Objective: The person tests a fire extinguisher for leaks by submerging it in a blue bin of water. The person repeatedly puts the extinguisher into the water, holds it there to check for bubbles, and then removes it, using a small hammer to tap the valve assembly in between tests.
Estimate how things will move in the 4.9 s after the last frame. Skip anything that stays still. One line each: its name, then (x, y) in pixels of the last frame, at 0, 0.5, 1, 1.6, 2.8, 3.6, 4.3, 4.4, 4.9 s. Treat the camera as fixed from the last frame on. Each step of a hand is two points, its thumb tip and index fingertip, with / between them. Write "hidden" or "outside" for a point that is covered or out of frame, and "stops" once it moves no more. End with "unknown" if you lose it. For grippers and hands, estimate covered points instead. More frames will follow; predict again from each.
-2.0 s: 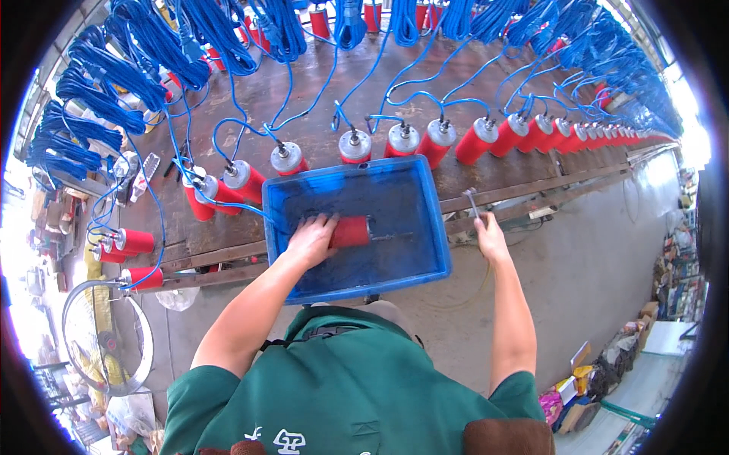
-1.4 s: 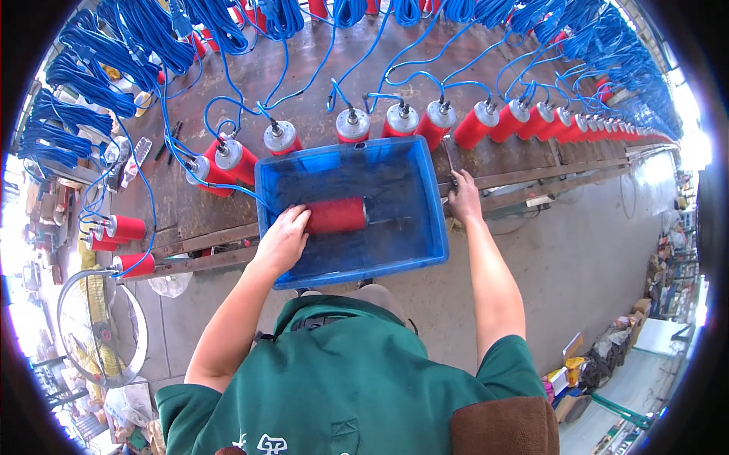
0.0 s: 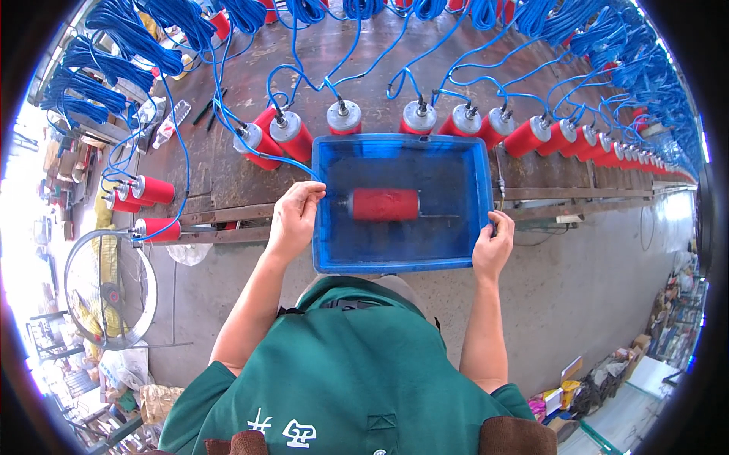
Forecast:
red cylinder with metal caps and blue cable: (384, 205) (384, 205) (384, 205) (386, 203) (325, 208) (315, 212) (310, 214) (313, 213) (317, 215)
metal T-handle valve rod: (440, 216) (440, 216) (440, 216) (436, 215) (393, 222) (389, 220) (385, 220) (385, 221) (373, 227)
left hand: (314, 194)/(324, 186) (319, 194)/(329, 188) (343, 190)/(350, 184) (380, 221)/(397, 187) (322, 230)/(355, 185) (318, 235)/(346, 185) (319, 236)/(342, 185) (318, 236)/(341, 186) (319, 236)/(347, 190)
right hand: (492, 224)/(491, 214) (492, 225)/(490, 215) (489, 223)/(488, 215) (487, 225)/(486, 216) (402, 209)/(405, 226) (399, 228)/(400, 213) (404, 228)/(390, 202) (399, 232)/(384, 208) (376, 230)/(381, 228)

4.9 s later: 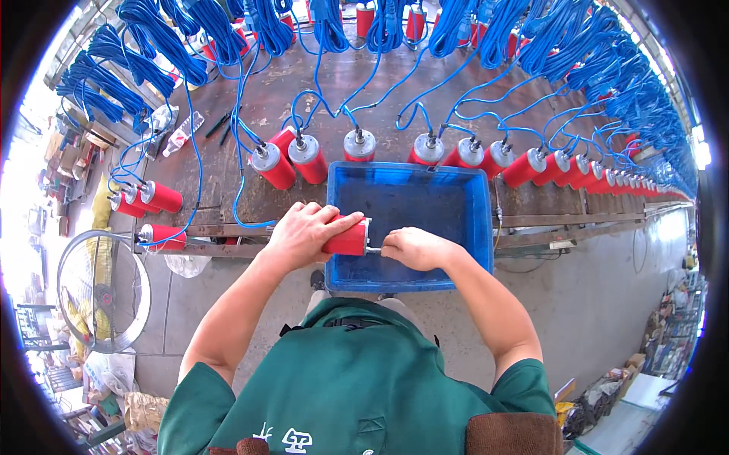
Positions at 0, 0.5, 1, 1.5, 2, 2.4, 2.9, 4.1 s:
red cylinder with metal caps and blue cable: (330, 235) (331, 236) (330, 234) (330, 234) (335, 233) (333, 235) (224, 196) (208, 183)
metal T-handle valve rod: (380, 249) (376, 250) (377, 249) (382, 240) (395, 239) (406, 238) (419, 237) (414, 255)
left hand: (329, 255)/(360, 213) (327, 257)/(359, 212) (327, 256)/(359, 212) (328, 256)/(358, 211) (335, 250)/(334, 203) (308, 225)/(315, 223) (227, 190)/(210, 183) (217, 184)/(195, 165)
right hand: (384, 252)/(387, 251) (382, 258)/(387, 250) (382, 254)/(385, 246) (389, 245)/(390, 234) (358, 243)/(365, 225) (358, 253)/(367, 220) (401, 243)/(408, 229) (395, 254)/(399, 246)

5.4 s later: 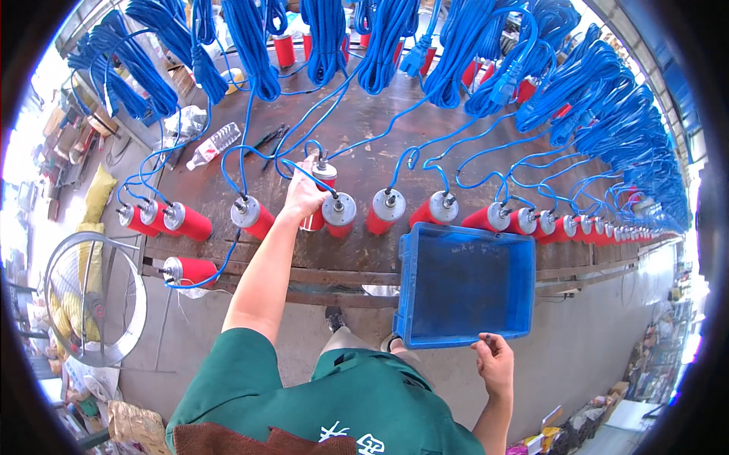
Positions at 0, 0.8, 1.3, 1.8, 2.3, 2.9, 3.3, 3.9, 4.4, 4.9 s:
red cylinder with metal caps and blue cable: (317, 196) (310, 248) (368, 293) (380, 286) (380, 287) (381, 287) (382, 287) (382, 288) (389, 291) (393, 290)
metal T-handle valve rod: (482, 341) (492, 323) (482, 315) (459, 308) (451, 286) (453, 285) (451, 283) (449, 284) (451, 287) (455, 287)
left hand: (334, 193)/(313, 154) (320, 251)/(289, 233) (340, 287)/(342, 276) (357, 275)/(362, 271) (360, 275)/(364, 270) (359, 274)/(364, 269) (361, 275)/(364, 269) (361, 275)/(365, 269) (370, 278)/(372, 271) (372, 278)/(373, 270)
right hand: (480, 341)/(480, 337) (485, 329)/(486, 327) (484, 330)/(482, 318) (471, 315)/(464, 307) (458, 288)/(454, 281) (464, 289)/(459, 284) (470, 283)/(468, 272) (465, 274)/(462, 279) (464, 274)/(459, 281) (471, 287)/(457, 294)

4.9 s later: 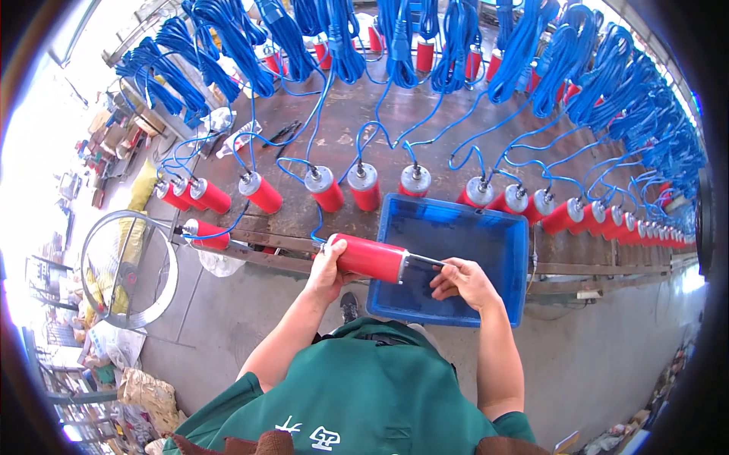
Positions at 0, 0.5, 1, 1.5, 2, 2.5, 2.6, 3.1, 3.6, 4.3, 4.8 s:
red cylinder with metal caps and blue cable: (368, 258) (369, 258) (376, 258) (382, 258) (385, 258) (383, 257) (385, 256) (371, 258) (365, 255) stops
metal T-handle valve rod: (431, 262) (432, 260) (440, 261) (447, 264) (448, 265) (447, 265) (448, 264) (435, 262) (425, 259) (429, 253) (432, 253)
hammer-shaped metal air chuck on hose: (534, 250) (534, 250) (534, 250) (534, 250) (534, 250) (534, 250) (534, 250) (534, 250) (534, 250) (528, 243) (562, 307)
left hand: (343, 240)/(352, 238) (344, 242)/(351, 240) (349, 241)/(354, 239) (359, 240)/(359, 237) (360, 239)/(359, 237) (359, 240)/(358, 237) (360, 239)/(360, 236) (346, 237)/(355, 238) (339, 236)/(345, 234) stops
right hand: (445, 262)/(436, 270) (452, 267)/(449, 253) (453, 257)/(449, 271) (456, 259)/(448, 256) (458, 253)/(448, 274) (452, 260)/(443, 263) (447, 271)/(454, 256) (445, 265)/(452, 251) (441, 246)/(437, 271) (523, 257)/(531, 253) (568, 296)/(580, 273)

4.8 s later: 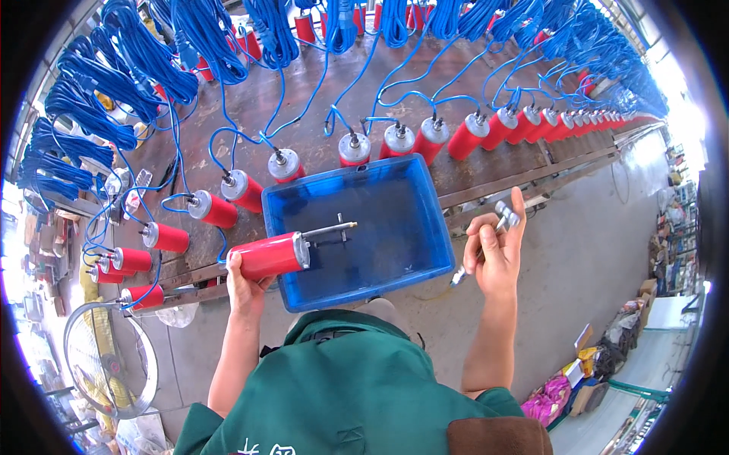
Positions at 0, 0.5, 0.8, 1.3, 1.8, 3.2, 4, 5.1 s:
red cylinder with metal caps and blue cable: (269, 256) (273, 254) (272, 255) (273, 255) (285, 249) (340, 239) stops
metal T-handle valve rod: (330, 230) (333, 227) (332, 226) (332, 227) (336, 222) (393, 221) stops
hammer-shaped metal air chuck on hose: (490, 237) (385, 250) (376, 249) (374, 249) (489, 192) (444, 174) (447, 179) (447, 179)
left hand: (233, 252)/(248, 246) (238, 250)/(251, 243) (238, 250)/(251, 245) (242, 249)/(253, 245) (265, 249)/(255, 246) (323, 257)/(314, 248) (356, 271)/(348, 263) (355, 272)/(348, 263)
right hand: (492, 223)/(498, 192) (375, 213)/(371, 217) (367, 210)/(358, 216) (367, 211)/(359, 217) (483, 179)/(468, 173) (450, 199)/(446, 181) (435, 234)/(437, 217) (431, 236)/(432, 222)

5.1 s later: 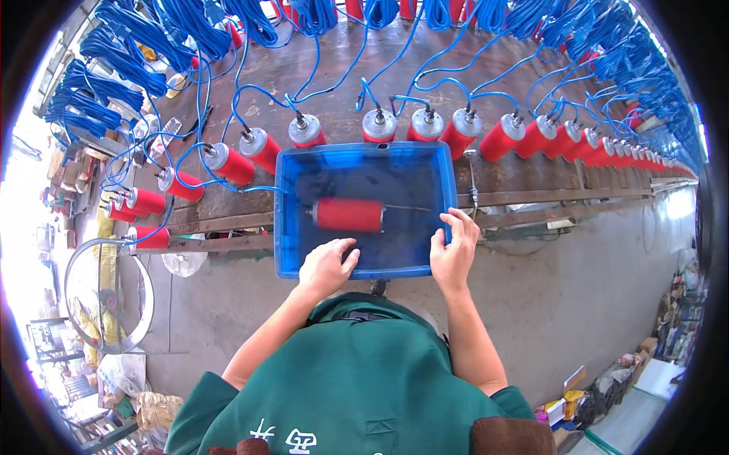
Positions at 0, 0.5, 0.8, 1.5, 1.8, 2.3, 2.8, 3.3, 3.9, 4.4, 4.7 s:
red cylinder with metal caps and blue cable: (349, 215) (349, 215) (349, 215) (350, 214) (351, 215) (343, 216) (306, 215) (277, 223) stops
metal T-handle valve rod: (407, 208) (407, 208) (407, 208) (407, 208) (406, 208) (389, 210) (367, 213) (334, 214) (339, 209) stops
left hand: (358, 251)/(353, 241) (357, 252)/(353, 240) (355, 250)/(352, 239) (364, 232)/(366, 207) (351, 227)/(364, 198) (337, 236)/(364, 198) (294, 236)/(332, 196) (277, 244)/(298, 200) stops
right hand: (443, 231)/(447, 216) (442, 232)/(446, 217) (442, 232)/(447, 216) (442, 231)/(445, 216) (441, 231)/(445, 216) (437, 229)/(442, 215) (391, 211)/(403, 205) (350, 223)/(339, 205) (349, 218)/(355, 199) (360, 212)/(348, 205) (356, 220)/(345, 191)

